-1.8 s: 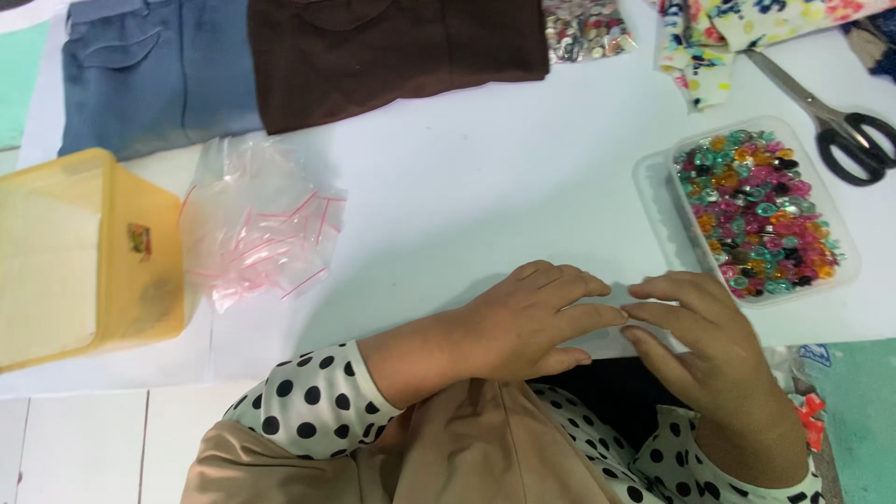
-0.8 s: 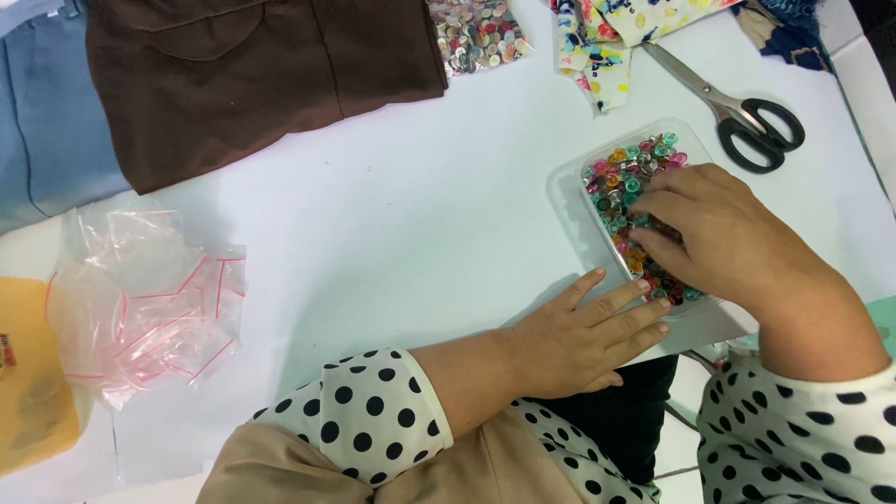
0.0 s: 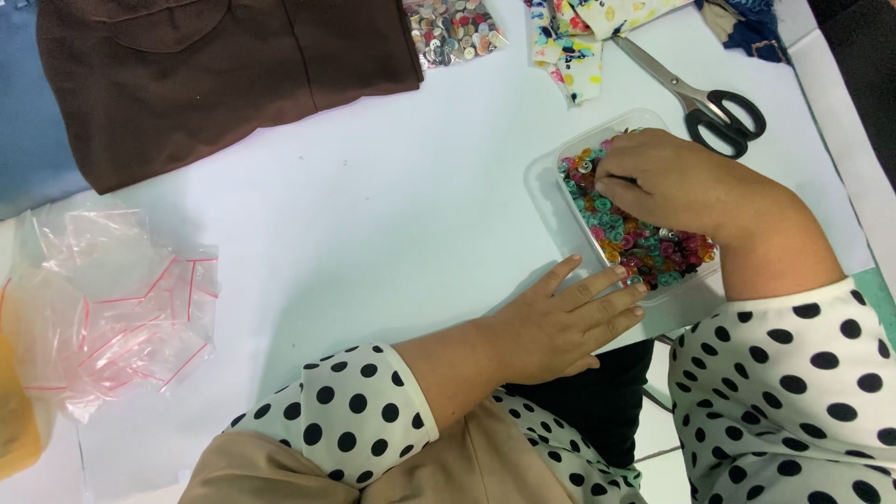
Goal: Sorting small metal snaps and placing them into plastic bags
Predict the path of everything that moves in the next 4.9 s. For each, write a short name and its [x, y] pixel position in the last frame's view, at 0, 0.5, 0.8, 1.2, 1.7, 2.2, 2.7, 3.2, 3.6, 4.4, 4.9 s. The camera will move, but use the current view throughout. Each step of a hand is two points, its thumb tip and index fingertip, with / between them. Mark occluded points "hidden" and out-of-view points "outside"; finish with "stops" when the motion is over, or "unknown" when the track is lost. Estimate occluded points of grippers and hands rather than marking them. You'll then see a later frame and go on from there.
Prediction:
clear plastic tub of colorful buttons: [637, 210] [637, 210] [637, 210] [637, 210] [637, 210] [637, 210] [637, 210] [631, 210] [618, 215] stops
left hand: [596, 364]/[637, 312] [593, 365]/[637, 313] [590, 360]/[636, 313] [591, 364]/[638, 315] [593, 360]/[637, 315] [593, 363]/[641, 321] [593, 364]/[639, 323] [594, 335]/[630, 295] [589, 315]/[607, 288] [585, 312]/[604, 274] [584, 291]/[594, 233]
right hand: [597, 182]/[625, 202] [614, 160]/[599, 163] [589, 165]/[585, 174] [627, 177]/[610, 190] [673, 198]/[628, 197] [795, 261]/[779, 252] [760, 255]/[746, 254] [724, 232]/[715, 202] [708, 243]/[691, 209] [626, 285]/[611, 237] [614, 216]/[604, 192]

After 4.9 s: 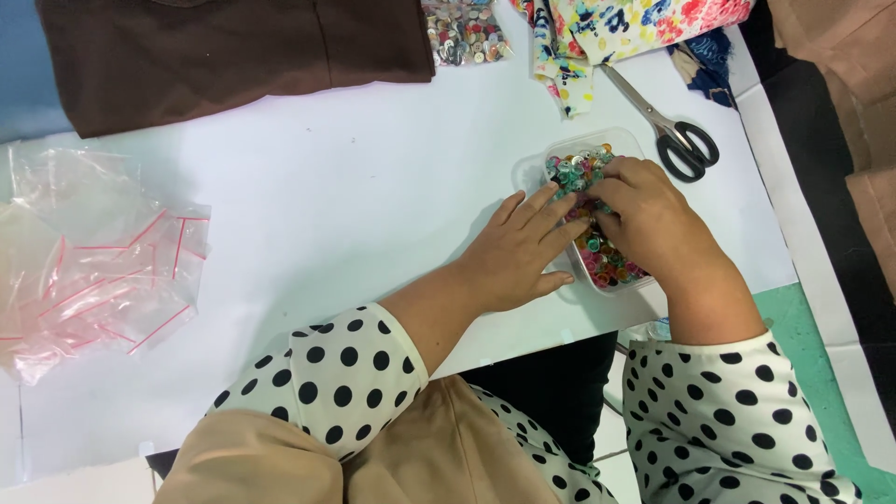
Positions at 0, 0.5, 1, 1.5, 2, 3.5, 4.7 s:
silver metal snap: hidden hidden hidden [632, 226] [665, 221] [650, 233] [439, 287]
left hand: [569, 275]/[582, 223] [568, 279]/[583, 221] [567, 279]/[583, 224] [565, 280]/[582, 226] [573, 254]/[585, 214] [599, 162]/[600, 157] [395, 314]/[396, 317]
right hand: [597, 212]/[591, 189] [583, 169]/[572, 151] [635, 215]/[608, 208] [641, 204]/[629, 204] [668, 227]/[674, 221] [672, 241]/[679, 241] [416, 313]/[422, 316]

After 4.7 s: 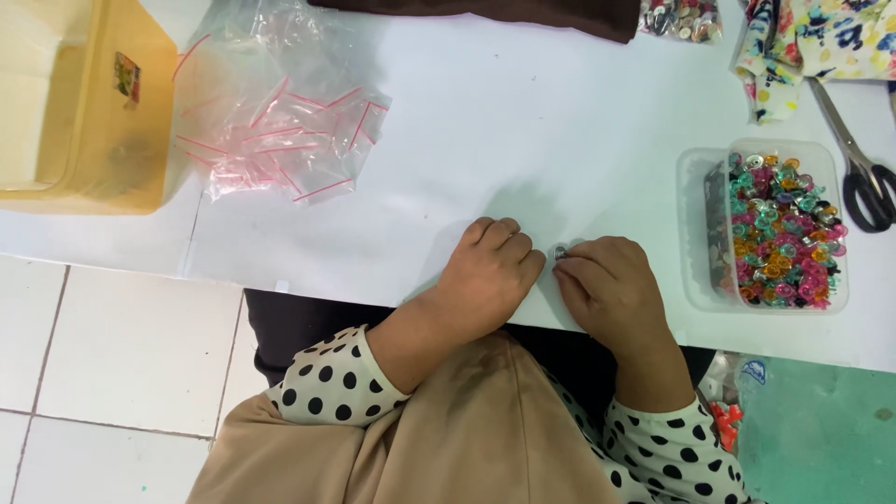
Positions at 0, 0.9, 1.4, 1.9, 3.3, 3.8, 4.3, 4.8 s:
silver metal snap: [561, 252] [538, 264] [538, 264] [538, 264] [538, 264] [538, 264] [547, 265] [560, 265]
silver metal snap: hidden hidden hidden hidden [546, 238] [567, 248] [563, 256] [571, 258]
silver metal snap: hidden hidden hidden hidden hidden [547, 243] [546, 258] [533, 257]
left hand: [530, 256]/[529, 259] [581, 300]/[585, 285] [781, 252]/[768, 247] [823, 222]/[816, 211] [532, 228]/[529, 224] [531, 247]/[542, 233] [538, 267]/[547, 245] [523, 295]/[536, 245]
right hand: [557, 260]/[563, 264] [714, 278]/[717, 274] [841, 235]/[842, 219] outside/[884, 204] [573, 251]/[571, 246] [569, 272]/[573, 243] [563, 272]/[571, 250] [566, 275]/[572, 255]

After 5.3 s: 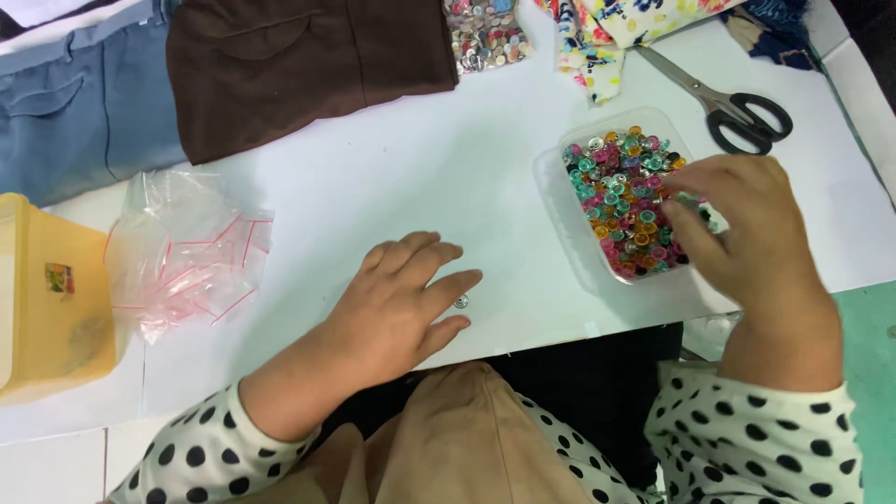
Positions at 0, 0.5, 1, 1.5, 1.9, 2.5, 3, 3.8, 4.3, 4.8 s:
silver metal snap: hidden hidden hidden hidden hidden hidden [425, 252] [409, 294] hidden hidden
silver metal snap: hidden hidden hidden hidden hidden [679, 256] [542, 296] [484, 295] [485, 294] [467, 301]
left hand: [462, 318]/[473, 278] [633, 171]/[636, 178] [626, 161]/[632, 158] [625, 156]/[632, 154] [626, 164]/[627, 163] [657, 175]/[656, 179] [397, 244]/[393, 264] [399, 295]/[404, 283] [410, 310]/[410, 288] [411, 314]/[409, 308]
right hand: [671, 204]/[664, 181] [676, 180]/[662, 165] [675, 184]/[672, 171] [679, 177]/[682, 162] [652, 222]/[660, 213] [674, 263]/[678, 257] [537, 300]/[535, 291] [468, 303]/[463, 279] [456, 304]/[449, 282] [447, 303]/[446, 294]

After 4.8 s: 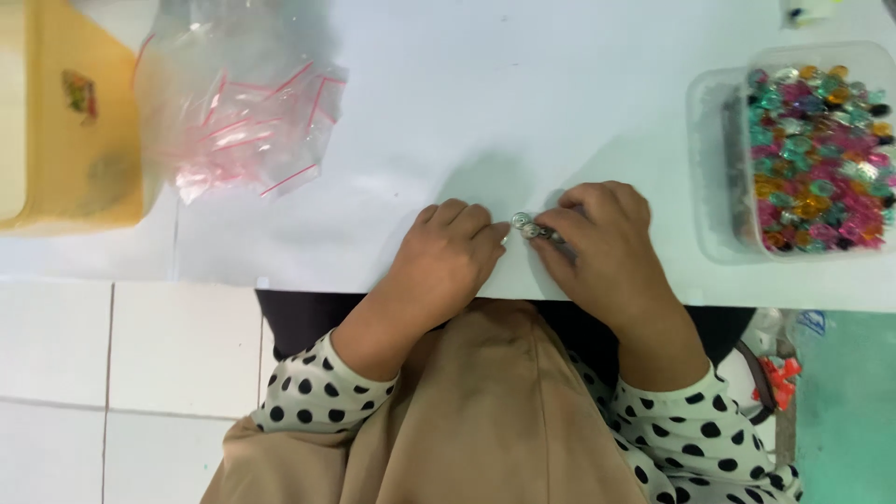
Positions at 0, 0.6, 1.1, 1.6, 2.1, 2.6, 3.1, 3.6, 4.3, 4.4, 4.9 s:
silver metal snap: [528, 230] [528, 230] [528, 230] [528, 230] [528, 230] [528, 230] [528, 230] [528, 230] [528, 230] [528, 230] [494, 234]
silver metal snap: [519, 220] [519, 220] [519, 220] [519, 220] [519, 220] [519, 220] [519, 220] [519, 220] [508, 222] [507, 221] [502, 215]
silver metal snap: hidden hidden hidden hidden hidden hidden [516, 208] [518, 208] [534, 217] stops
silver metal snap: [556, 238] [575, 231] [575, 231] [575, 231] [575, 231] [575, 231] [575, 231] [569, 230] [560, 228] [562, 231] [571, 234]
silver metal snap: hidden hidden hidden outside [860, 263] [686, 266] [565, 214] [559, 217] [550, 221] [549, 222] [566, 219]
left hand: [498, 240]/[496, 232] [535, 271]/[549, 244] [712, 203]/[743, 183] [721, 101]/[744, 105] [736, 105]/[757, 110] [552, 201]/[571, 209] [434, 230]/[446, 233] [478, 213]/[472, 221] [491, 239]/[485, 229] [490, 239]/[490, 227] [508, 272]/[516, 237]
right hand: [539, 236]/[543, 225] [837, 230]/[832, 229] [811, 213]/[810, 212] outside [869, 270]/[872, 267] [699, 261]/[698, 263] [574, 212]/[573, 208] [538, 205]/[507, 198] [533, 248]/[529, 206] [536, 240]/[530, 202] [566, 243]/[569, 199]

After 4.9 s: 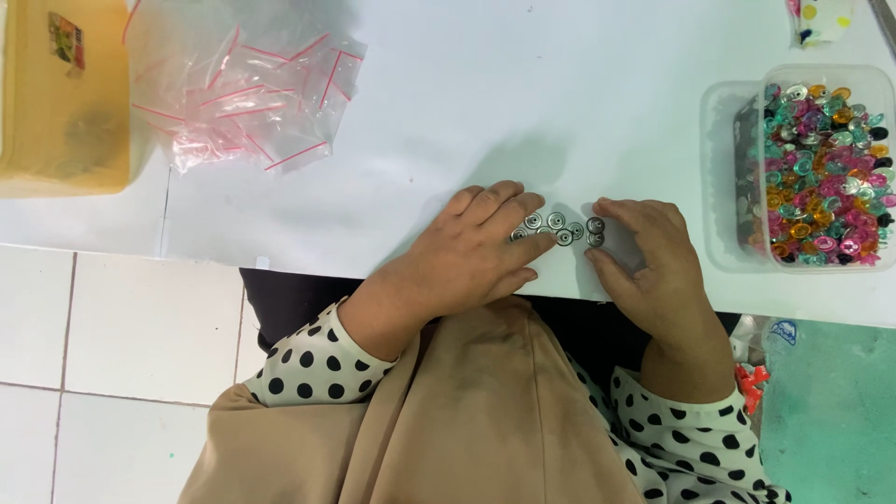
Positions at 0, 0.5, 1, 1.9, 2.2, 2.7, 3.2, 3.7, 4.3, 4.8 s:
silver metal snap: [556, 220] [556, 220] [556, 220] [556, 220] [556, 220] [556, 220] [556, 220] [556, 220] [558, 222] [538, 221]
left hand: [531, 273]/[544, 239] [535, 270]/[546, 234] [523, 244]/[530, 205] [521, 231]/[518, 203] [519, 231]/[517, 201] [537, 288]/[552, 242] [541, 295]/[555, 237] [543, 299]/[574, 242] [537, 275]/[549, 221] [522, 251]/[523, 204]
right hand: [590, 248]/[600, 205] [592, 237]/[577, 227] [606, 234]/[599, 215] [602, 236]/[611, 208] [605, 237]/[612, 214] [614, 238]/[610, 218] [640, 241]/[635, 217] [629, 242]/[618, 215] [596, 248]/[607, 209] [546, 228]/[546, 190]

